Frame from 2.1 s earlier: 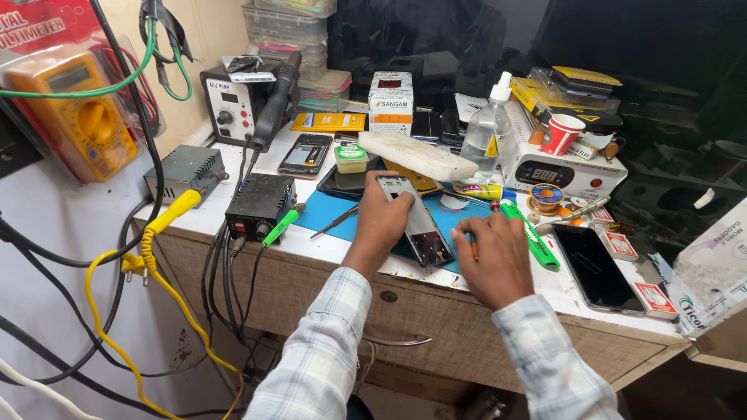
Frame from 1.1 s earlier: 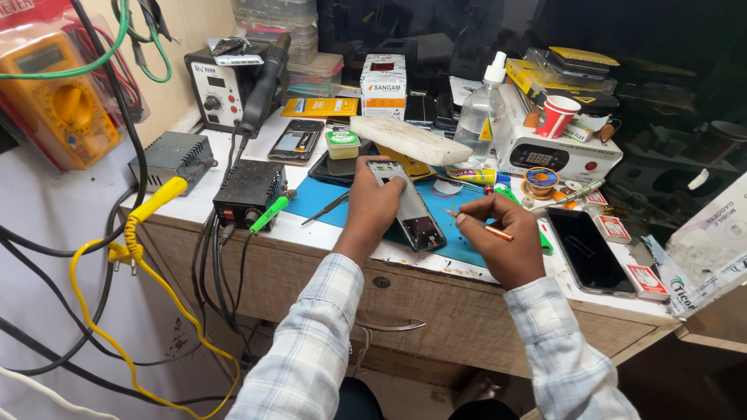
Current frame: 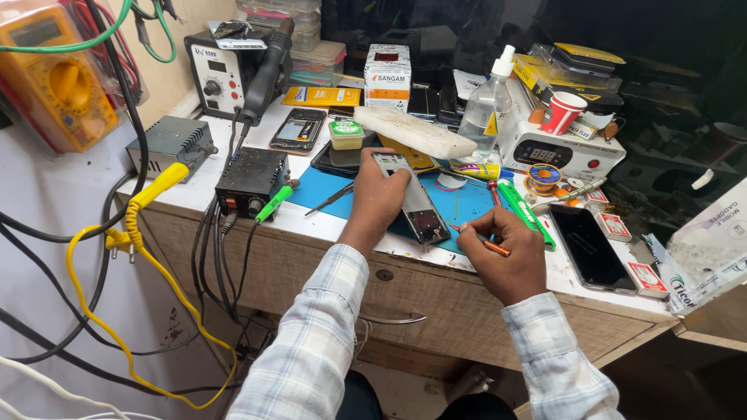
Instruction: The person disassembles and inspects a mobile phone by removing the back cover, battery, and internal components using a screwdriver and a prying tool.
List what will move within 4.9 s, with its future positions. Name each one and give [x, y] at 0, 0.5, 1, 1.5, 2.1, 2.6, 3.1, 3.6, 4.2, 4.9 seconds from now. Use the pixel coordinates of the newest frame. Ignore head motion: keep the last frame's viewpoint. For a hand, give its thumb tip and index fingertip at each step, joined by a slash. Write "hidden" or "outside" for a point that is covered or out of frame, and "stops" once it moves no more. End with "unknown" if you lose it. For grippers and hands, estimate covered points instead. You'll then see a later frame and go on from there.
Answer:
orange-handled precision tool: [486, 243] [473, 235] [476, 242] [476, 247] [485, 224] [485, 214] [481, 222] [474, 240] [470, 238] [466, 240]
right hand: [464, 229]/[472, 231] [452, 223]/[460, 223] [454, 225]/[466, 231] [455, 228]/[468, 233] [462, 225]/[467, 207] [460, 219]/[463, 219] [458, 225]/[463, 222] [453, 229]/[455, 221] stops

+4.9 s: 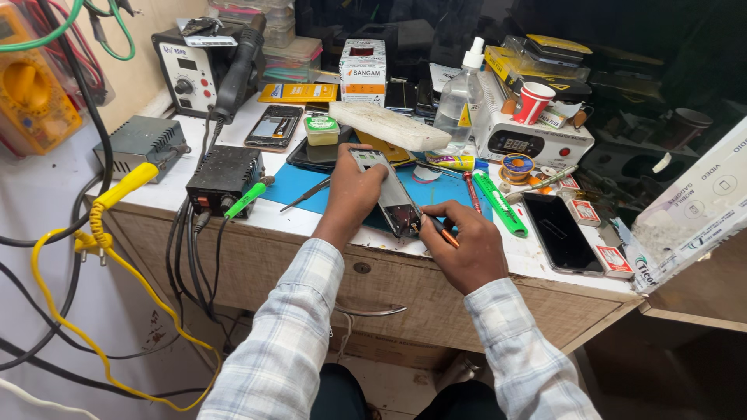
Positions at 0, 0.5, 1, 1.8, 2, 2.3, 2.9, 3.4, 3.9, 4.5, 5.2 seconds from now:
orange-handled precision tool: [441, 230] [441, 231] [442, 228] [443, 195] [435, 200] [440, 201] [450, 203] [465, 199] [439, 216] [433, 226] [435, 227]
right hand: [423, 221]/[428, 211] [422, 222]/[427, 212] [422, 218]/[428, 208] [410, 196]/[420, 186] [402, 199]/[414, 195] [411, 197]/[419, 194] [427, 188]/[434, 189] [445, 170]/[448, 187] [423, 209]/[426, 199] [415, 214]/[422, 207] [417, 212]/[427, 212]

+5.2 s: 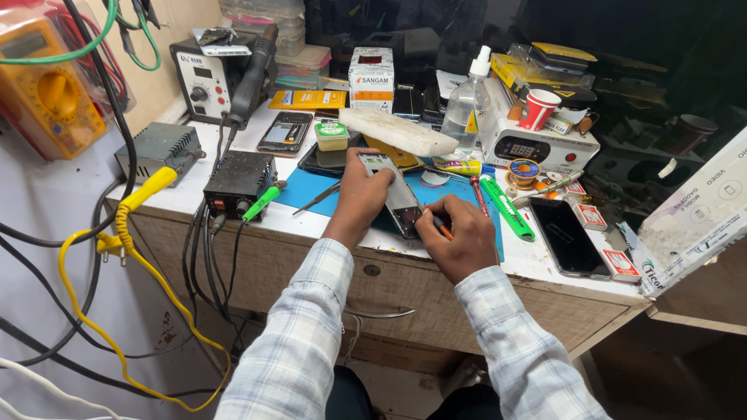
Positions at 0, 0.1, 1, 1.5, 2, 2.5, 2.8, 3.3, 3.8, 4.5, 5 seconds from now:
orange-handled precision tool: [441, 228] [440, 226] [443, 222] [447, 225] [451, 221] [444, 223] [446, 222] [442, 218] [441, 217] [440, 216] [451, 215]
right hand: [424, 214]/[434, 214] [424, 213]/[433, 213] [426, 209]/[433, 208] [429, 212]/[435, 212] [431, 205]/[435, 201] [426, 215]/[431, 207] [429, 214]/[432, 208] [424, 210]/[428, 201] [423, 207]/[427, 201] [423, 206]/[427, 199] [430, 201]/[435, 194]

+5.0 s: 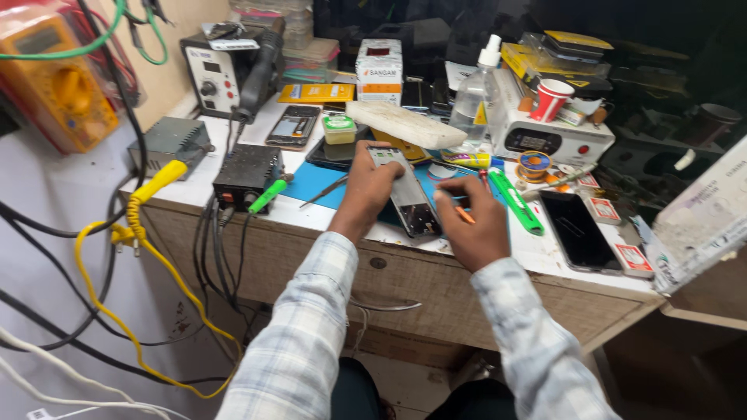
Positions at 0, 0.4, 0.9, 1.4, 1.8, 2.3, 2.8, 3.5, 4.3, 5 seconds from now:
opened grey phone frame: [406, 192] [408, 190] [406, 189] [409, 195] [420, 210] stops
orange-handled precision tool: [459, 209] [451, 181] [441, 189] [487, 194] [475, 214] [465, 228] [460, 224] [465, 231] [468, 228] [459, 224]
left hand: [400, 166]/[387, 146] [401, 165]/[389, 146] [400, 165]/[389, 144] [403, 166]/[392, 147] [409, 170]/[402, 164] [408, 167]/[411, 167] stops
right hand: [438, 195]/[443, 187] [423, 177]/[434, 170] [423, 177]/[432, 180] [461, 171]/[469, 188] [454, 202]/[456, 194] [442, 214]/[445, 206] [439, 212]/[442, 200] [444, 218]/[447, 209] [448, 213]/[453, 209] [440, 211]/[445, 204]

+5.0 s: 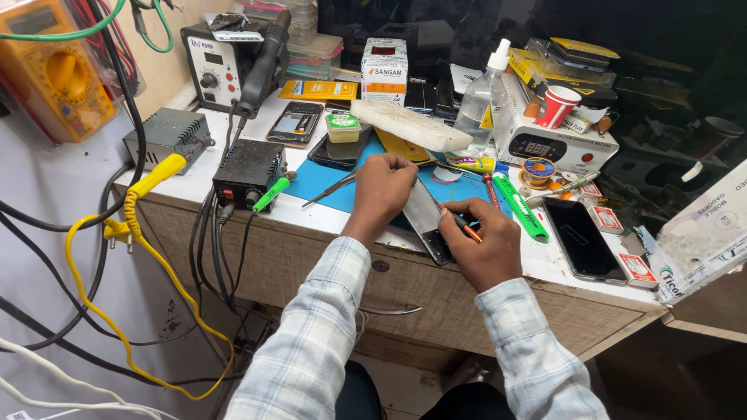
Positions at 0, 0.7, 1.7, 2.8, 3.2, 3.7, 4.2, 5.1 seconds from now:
orange-handled precision tool: [465, 228] [464, 221] [456, 212] [464, 219] [458, 192] [477, 201] [499, 212] [458, 226]
right hand: [445, 214]/[450, 207] [441, 208]/[447, 202] [435, 199]/[440, 193] [444, 203]/[450, 204] [432, 182]/[437, 175] [423, 177]/[438, 175] [484, 179]/[487, 185] [441, 210]/[449, 206]

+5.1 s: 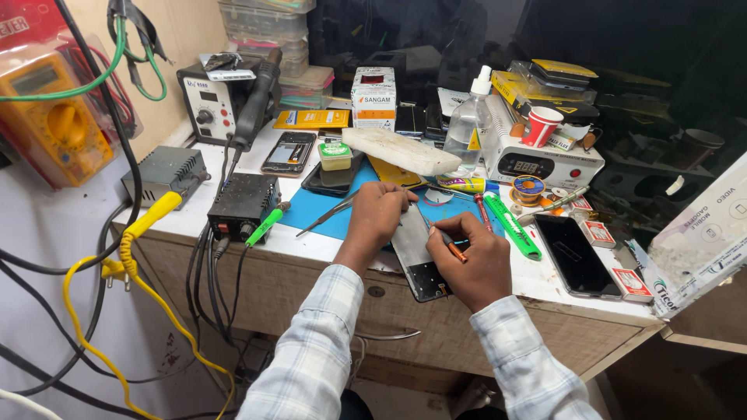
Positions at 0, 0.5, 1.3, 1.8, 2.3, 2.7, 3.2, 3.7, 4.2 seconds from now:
opened grey phone frame: [411, 243] [410, 242] [412, 242] [414, 245] [416, 242] [409, 234] [411, 219] [393, 253] [391, 254]
orange-handled precision tool: [452, 247] [452, 253] [444, 232] [448, 237] [457, 229] [491, 227] [499, 233] [487, 248] [482, 256]
left hand: [401, 197]/[412, 206] [400, 197]/[409, 210] [405, 200]/[413, 209] [408, 206]/[405, 191] [406, 203]/[398, 183] [406, 185]/[402, 176] [427, 164]/[424, 173] [428, 230]/[409, 221] [423, 232]/[405, 223]
right hand: [435, 233]/[442, 228] [433, 234]/[440, 233] [425, 222]/[433, 219] [432, 224]/[440, 223] [436, 219]/[439, 210] [471, 203]/[468, 200] [481, 206]/[477, 202] [468, 231]/[469, 224] [459, 249]/[465, 248]

